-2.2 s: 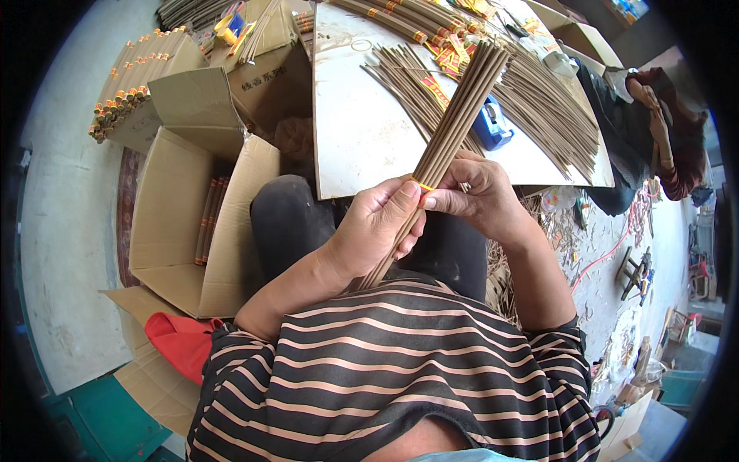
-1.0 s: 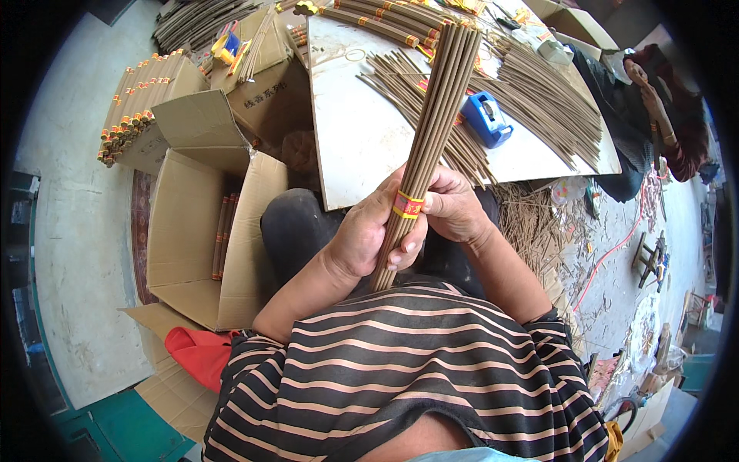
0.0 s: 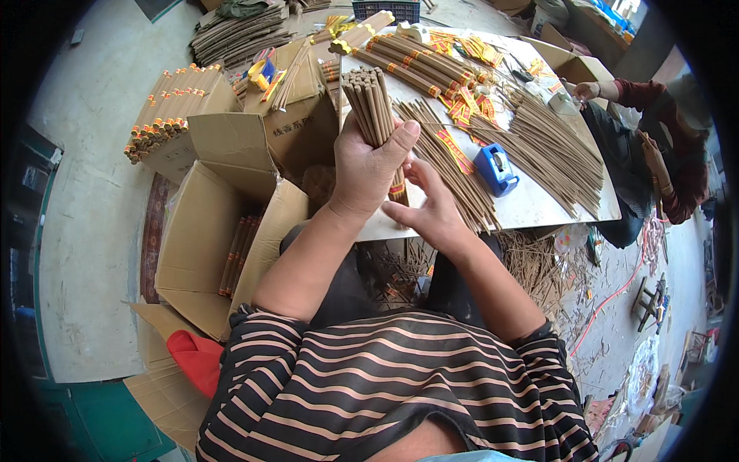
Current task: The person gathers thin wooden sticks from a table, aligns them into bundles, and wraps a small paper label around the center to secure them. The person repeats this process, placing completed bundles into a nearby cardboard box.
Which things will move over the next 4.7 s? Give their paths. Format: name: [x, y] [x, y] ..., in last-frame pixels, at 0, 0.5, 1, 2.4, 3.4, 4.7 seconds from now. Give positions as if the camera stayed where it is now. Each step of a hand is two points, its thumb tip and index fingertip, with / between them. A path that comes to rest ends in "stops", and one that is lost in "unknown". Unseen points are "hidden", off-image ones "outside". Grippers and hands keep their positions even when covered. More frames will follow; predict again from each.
bundle of thin brown sticks: [383, 144] [388, 195] [394, 163] [383, 155] [369, 266] [368, 260]
left hand: [415, 130]/[402, 133] [361, 91]/[359, 115] [438, 93]/[405, 101] [438, 141]/[405, 161] [397, 274]/[381, 274] [396, 266]/[382, 267]
right hand: [386, 205]/[402, 163] [371, 223]/[386, 221] [370, 197]/[379, 184] [346, 212]/[354, 183] [454, 151]/[460, 150] [463, 131]/[467, 132]

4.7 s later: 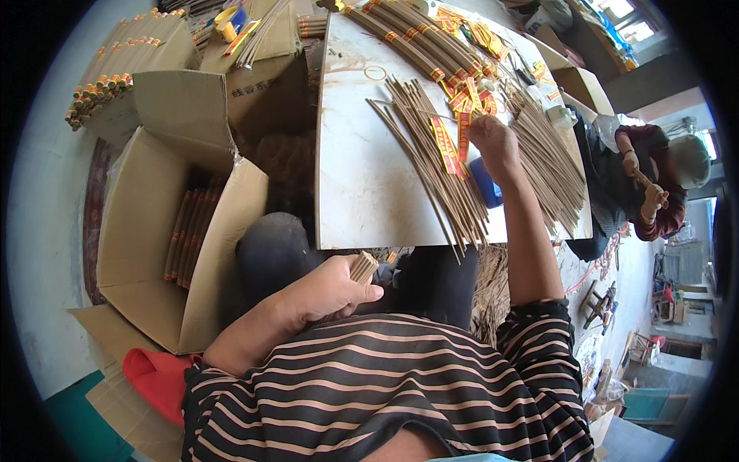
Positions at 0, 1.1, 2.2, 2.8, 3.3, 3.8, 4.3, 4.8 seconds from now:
bundle of thin brown sticks: [352, 281] [355, 334] [358, 347] [365, 345] [371, 339] [388, 350] [394, 355] [395, 353]
red and yellow paper label: [464, 134] [387, 298] [400, 298] [402, 304] [404, 298] [419, 314] [428, 324] [425, 322]
left hand: [386, 291]/[367, 288] [404, 324]/[398, 315] [399, 305]/[404, 312] [395, 307]/[405, 318] [406, 312]/[389, 274] [418, 326]/[416, 282] [429, 332]/[407, 275] [435, 326]/[413, 280]
right hand: [466, 130]/[469, 131] [396, 310]/[401, 315] [404, 314]/[402, 318] [401, 318]/[412, 317] [409, 314]/[405, 306] [419, 331]/[407, 323] [421, 349]/[410, 328] [431, 343]/[417, 326]

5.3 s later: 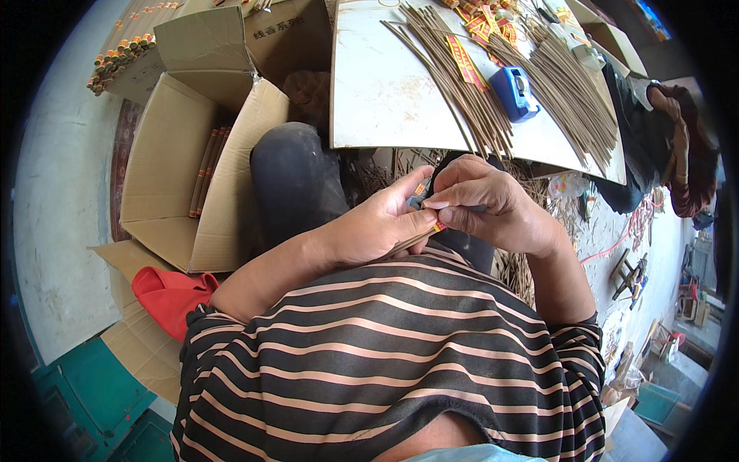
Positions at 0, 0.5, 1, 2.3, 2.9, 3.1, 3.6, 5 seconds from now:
bundle of thin brown sticks: [402, 244] [393, 244] [390, 239] [371, 238] [380, 237] [391, 228] [385, 219] [374, 222]
red and yellow paper label: [435, 222] [437, 229] [432, 214] [419, 197] [429, 192] [431, 189] [427, 180] [419, 178]
left hand: [430, 210]/[434, 184] [423, 196]/[439, 188] [426, 193]/[442, 188] [411, 174]/[430, 190] [431, 192]/[428, 209] [432, 187]/[431, 207] [433, 174]/[429, 187] [420, 170]/[419, 186]
right hand: [441, 222]/[429, 207] [447, 238]/[431, 219] [444, 251]/[444, 219] [419, 211]/[415, 177] [423, 213]/[434, 185] [433, 207]/[437, 181] [522, 98]/[525, 108] [528, 112]/[525, 114]

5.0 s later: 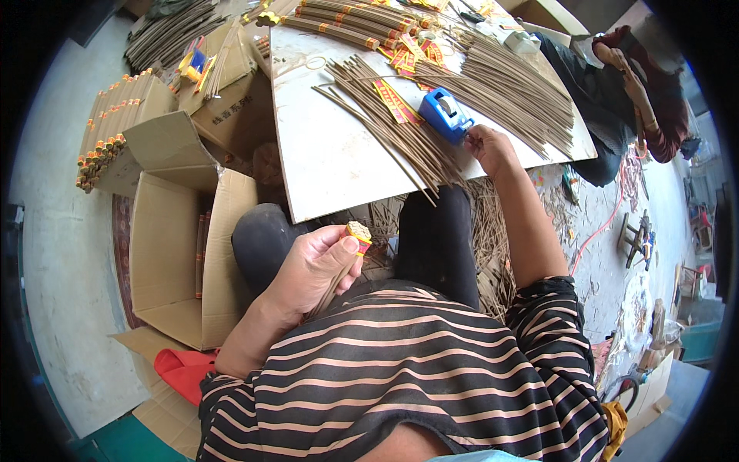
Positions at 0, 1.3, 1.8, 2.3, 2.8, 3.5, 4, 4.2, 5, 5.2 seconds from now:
bundle of thin brown sticks: [328, 289] [317, 287] [318, 285] [319, 284] [320, 284] [325, 286] [324, 290] [320, 295] [320, 292] [309, 289]
red and yellow paper label: [358, 240] [344, 231] [347, 230] [348, 229] [350, 230] [354, 235] [351, 233] [351, 230] [351, 228] [337, 223]
left hand: [354, 235]/[364, 245] [362, 246]/[360, 238] [361, 247]/[361, 236] [363, 246]/[362, 229] [363, 246]/[362, 234] [369, 251]/[366, 241] [353, 238]/[367, 248] [346, 233]/[364, 248] [340, 224]/[363, 228] [326, 221]/[350, 209]
right hand: [472, 126]/[470, 129] [356, 252]/[359, 251] [357, 240]/[367, 240] [357, 266]/[366, 260] [355, 242]/[365, 243] [361, 247]/[384, 245] [360, 248]/[381, 242] [357, 247]/[371, 244] [362, 242]/[367, 236] [373, 227]/[370, 213]

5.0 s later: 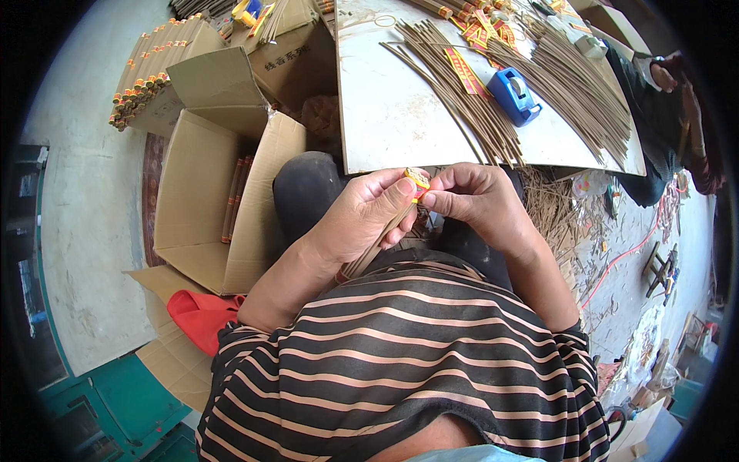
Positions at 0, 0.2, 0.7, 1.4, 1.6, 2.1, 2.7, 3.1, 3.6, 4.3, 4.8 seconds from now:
bundle of thin brown sticks: [372, 247] [361, 242] [364, 244] [368, 244] [368, 246] [372, 253] [369, 257] [398, 181] [409, 139] [449, 140] [464, 135]
red and yellow paper label: [417, 185] [403, 177] [406, 180] [408, 186] [408, 190] [411, 207] [418, 191] [412, 52] [374, 64] [282, 77] [319, 85]
left hand: [409, 177]/[428, 188] [395, 171]/[416, 166] [398, 170]/[417, 160] [397, 175]/[422, 164] [393, 174]/[421, 163] [397, 189]/[436, 167] [402, 179]/[438, 149] [411, 61]/[446, 67] [415, 51]/[426, 64] [306, 46]/[320, 57] [301, 96]/[329, 69]
right hand: [426, 201]/[430, 198] [441, 187]/[437, 174] [426, 196]/[428, 194] [421, 193]/[425, 195] [420, 195]/[421, 195] [416, 209]/[424, 208] [432, 177]/[389, 191] [360, 207]/[360, 182] [397, 157]/[415, 146] [473, 168]/[457, 116] [530, 153]/[491, 129]

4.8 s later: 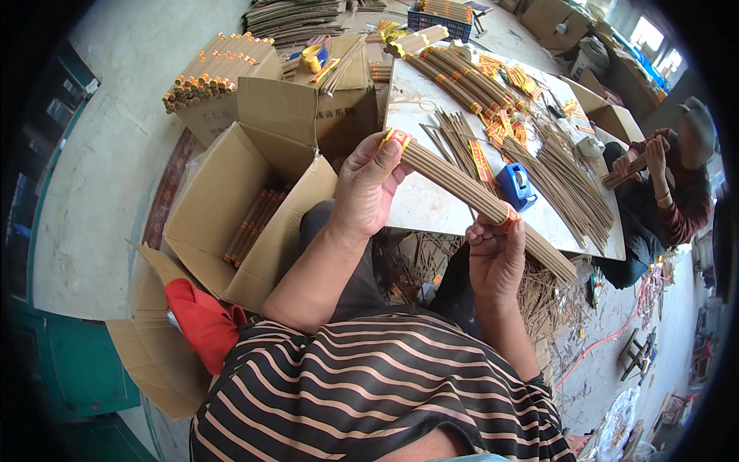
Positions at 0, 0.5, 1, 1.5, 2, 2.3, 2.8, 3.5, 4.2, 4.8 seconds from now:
bundle of thin brown sticks: [479, 201] [499, 206] [452, 196] [418, 215] [432, 193] [432, 198] [448, 164] [470, 141] [387, 290] [388, 285]
red and yellow paper label: [396, 142] [389, 172] [473, 297] [459, 312] [450, 274] [445, 283] hidden hidden hidden hidden
left hand: [385, 145]/[404, 134] [391, 167]/[399, 161] [414, 160]/[426, 130] [407, 119]/[400, 122] [453, 113]/[441, 108] [457, 151]/[434, 112] [496, 154]/[469, 146] [527, 149]/[492, 136] [450, 274]/[450, 265] [441, 243]/[438, 262]
right hand: [522, 221]/[497, 203] [537, 202]/[520, 196] [436, 232]/[447, 230] [404, 243]/[414, 245] [401, 208]/[412, 199] [404, 212]/[410, 199] [406, 194]/[412, 171] [392, 191]/[401, 148] [441, 222]/[443, 232] [436, 218]/[435, 236]

